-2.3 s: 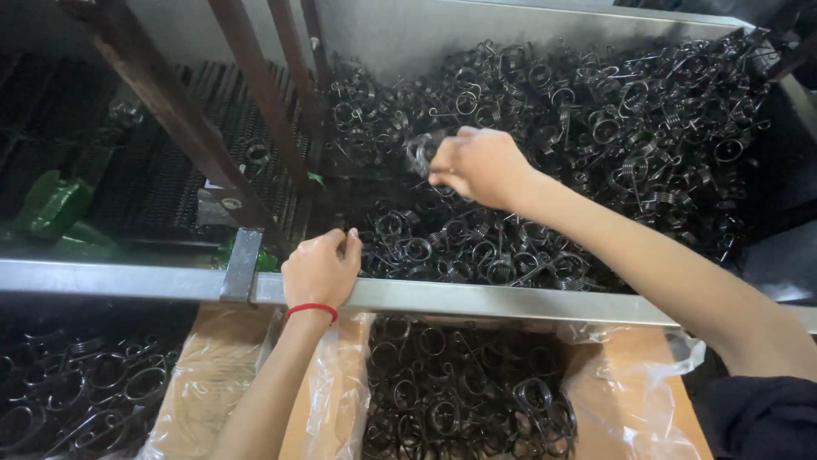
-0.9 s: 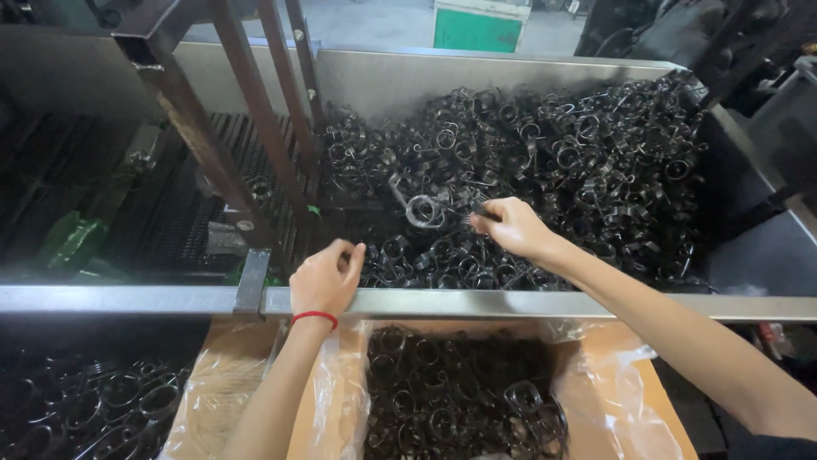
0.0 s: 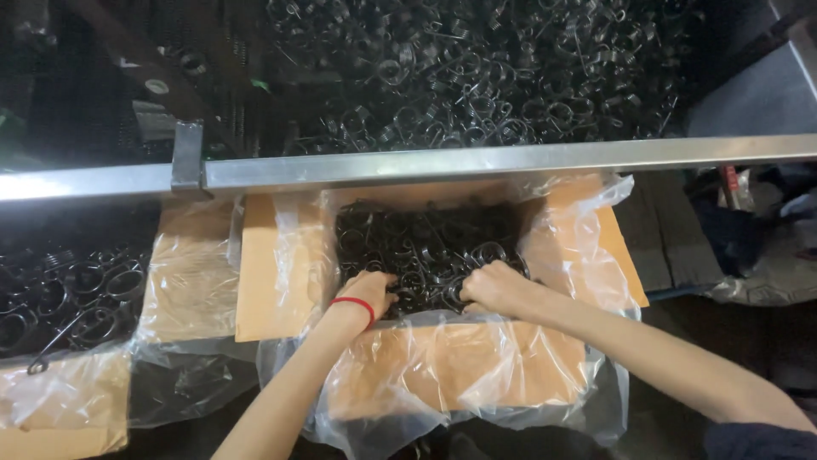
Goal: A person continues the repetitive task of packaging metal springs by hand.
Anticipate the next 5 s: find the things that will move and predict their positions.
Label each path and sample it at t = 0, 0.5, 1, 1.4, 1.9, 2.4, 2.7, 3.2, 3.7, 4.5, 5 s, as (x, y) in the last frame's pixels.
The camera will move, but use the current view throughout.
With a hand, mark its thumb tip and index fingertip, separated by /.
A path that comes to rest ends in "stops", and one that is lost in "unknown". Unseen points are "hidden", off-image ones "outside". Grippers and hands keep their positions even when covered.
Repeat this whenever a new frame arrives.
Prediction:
black coiled torsion spring: (486, 261) (462, 256) (480, 256) hidden hidden hidden hidden hidden hidden hidden hidden
black coiled torsion spring: hidden hidden hidden (387, 57) (414, 35) (491, 297) (497, 288) (491, 282) hidden hidden hidden
left hand: (392, 295)/(397, 281) (404, 306)/(394, 262) (303, 107)/(292, 106) (293, 106)/(291, 120) (298, 123)/(293, 138) (301, 134)/(290, 131) (304, 135)/(294, 134) (311, 131)/(301, 136) (309, 134)/(303, 144) (305, 136)/(302, 148) (304, 140)/(304, 152)
right hand: (466, 307)/(471, 306) (471, 272)/(472, 266) (407, 48)/(433, 53) (371, 90)/(372, 85) (402, 64)/(429, 82) (511, 310)/(520, 323) (518, 291)/(527, 304) (506, 300)/(507, 307) (465, 102)/(469, 98) (465, 5)/(472, 9) (441, 179)/(419, 152)

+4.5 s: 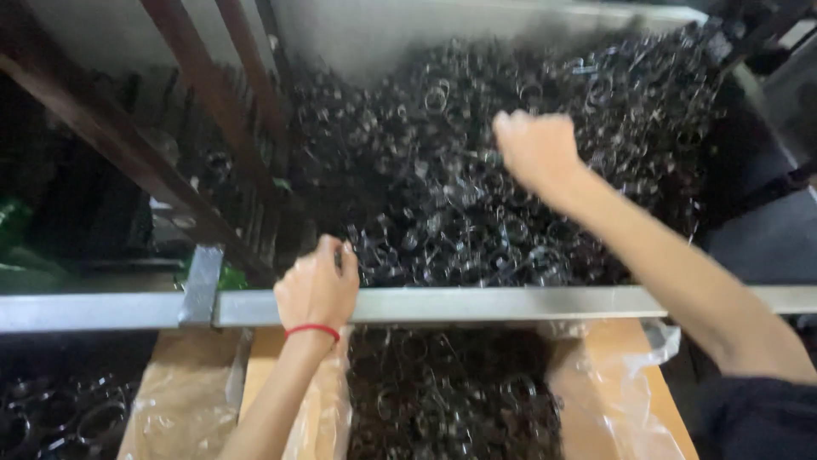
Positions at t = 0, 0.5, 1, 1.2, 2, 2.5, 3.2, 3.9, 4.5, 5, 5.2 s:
black coiled torsion spring: hidden hidden (500, 190) (491, 197) (581, 75) (642, 38) hidden hidden hidden hidden hidden
black coiled torsion spring: hidden hidden hidden hidden hidden hidden hidden (583, 89) (544, 122) (533, 145) (568, 144)
black coiled torsion spring: hidden hidden hidden hidden hidden hidden hidden (522, 170) (501, 204) (480, 240) (472, 238)
left hand: (346, 248)/(340, 256) (345, 253)/(342, 261) (347, 255)/(344, 263) (349, 257)/(342, 264) (348, 251)/(342, 259) (340, 249)/(335, 255) (342, 253)/(336, 259) (342, 255)/(336, 262) (343, 256)/(338, 267) (420, 272)/(390, 217) (488, 274)/(450, 193)
right hand: (507, 131)/(512, 135) (473, 287)/(450, 256) (517, 202)/(501, 186) (475, 202)/(475, 169) (558, 47)/(558, 28) (638, 60)/(658, 55) (507, 256)/(511, 245) (613, 109)/(587, 77) (543, 117)/(538, 133) (534, 158)/(513, 163) (573, 167)/(532, 154)

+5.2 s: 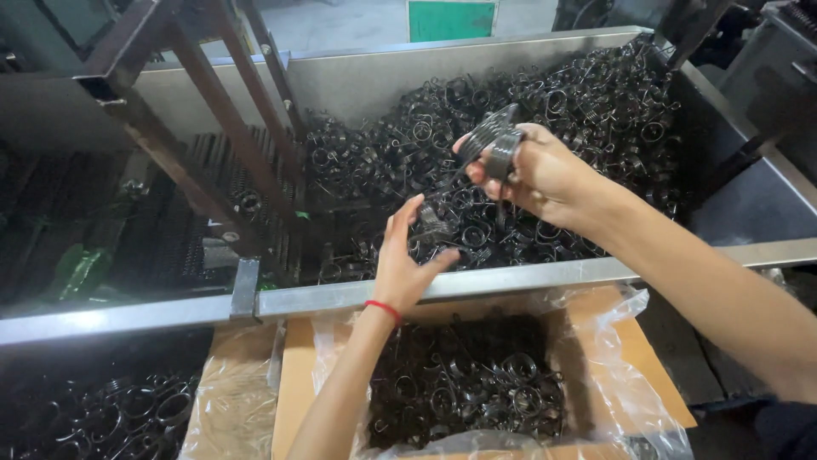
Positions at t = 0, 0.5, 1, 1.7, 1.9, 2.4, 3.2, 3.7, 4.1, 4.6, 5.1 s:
black coiled torsion spring: (493, 143) (525, 284) (508, 329) (485, 344) (504, 352) hidden hidden hidden hidden hidden hidden
black coiled torsion spring: (434, 225) (457, 314) (412, 355) (405, 359) hidden hidden hidden hidden hidden hidden hidden
left hand: (457, 256)/(419, 196) (473, 329)/(463, 294) (406, 372)/(410, 337) (399, 378)/(402, 343) (407, 387)/(395, 340) (414, 365)/(404, 351) (428, 350)/(429, 351) (447, 375)/(429, 345) (448, 385)/(441, 356) (449, 371)/(445, 344) (447, 341)/(441, 325)
right hand: (499, 159)/(470, 155) (506, 269)/(492, 260) (497, 328)/(496, 329) (491, 351)/(496, 345) (501, 355)/(508, 359) (456, 324)/(468, 325) (459, 349)/(443, 339) (457, 350)/(457, 352) (458, 356)/(451, 353) (468, 350)/(467, 346) (466, 343)/(474, 338)

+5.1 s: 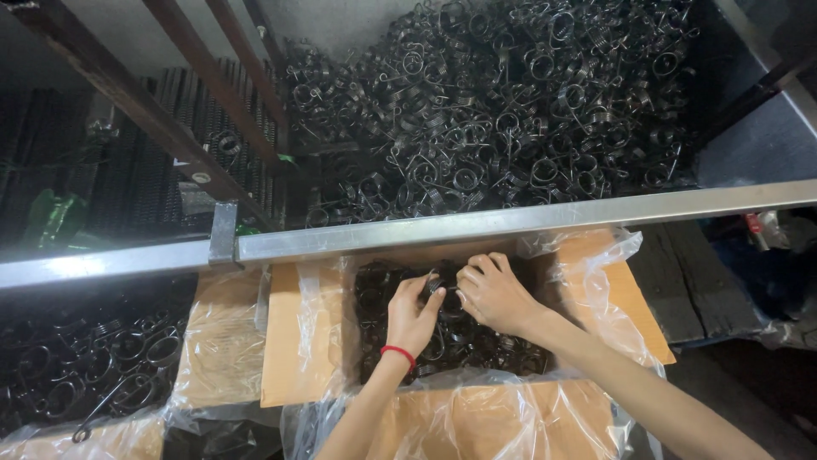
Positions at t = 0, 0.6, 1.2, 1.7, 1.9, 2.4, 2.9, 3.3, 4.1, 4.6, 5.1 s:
black coiled torsion spring: (443, 289) (439, 289) (452, 289) (462, 290) (463, 293) (449, 304) (461, 285) hidden hidden hidden hidden
left hand: (442, 292)/(436, 276) (437, 291)/(435, 271) (444, 302)/(449, 280) (445, 291)/(442, 279) (449, 298)/(441, 283) (427, 277)/(434, 289) (459, 286)/(460, 286) (371, 292)/(374, 276) (461, 280)/(452, 277) (401, 281)/(402, 284) (429, 300)/(422, 295)
right hand: (461, 294)/(470, 290) (456, 290)/(464, 287) (452, 289)/(461, 297) (464, 296)/(457, 279) (463, 288)/(461, 283) (459, 298)/(464, 299) (449, 313)/(455, 310) (428, 284)/(423, 271) (482, 289)/(477, 274) (486, 282)/(481, 265) (499, 283)/(505, 278)

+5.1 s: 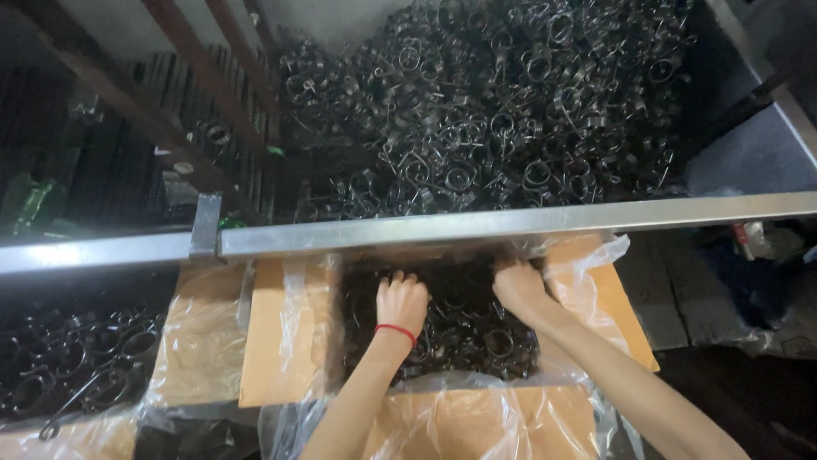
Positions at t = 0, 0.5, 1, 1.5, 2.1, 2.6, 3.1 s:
tangled bunch of black springs: hidden hidden (504, 198) (563, 114) (555, 73) hidden hidden
left hand: (426, 299)/(418, 294) (315, 189)/(303, 191) (291, 184)/(291, 195) (291, 190)/(293, 205) (299, 192)/(298, 207) (300, 190)/(297, 205) (311, 196)/(308, 208)
right hand: (497, 284)/(503, 279) (513, 169)/(507, 165) (499, 210)/(510, 200) (518, 93)/(552, 97) (531, 64)/(548, 82) (570, 205)/(569, 200) (581, 212)/(577, 202)

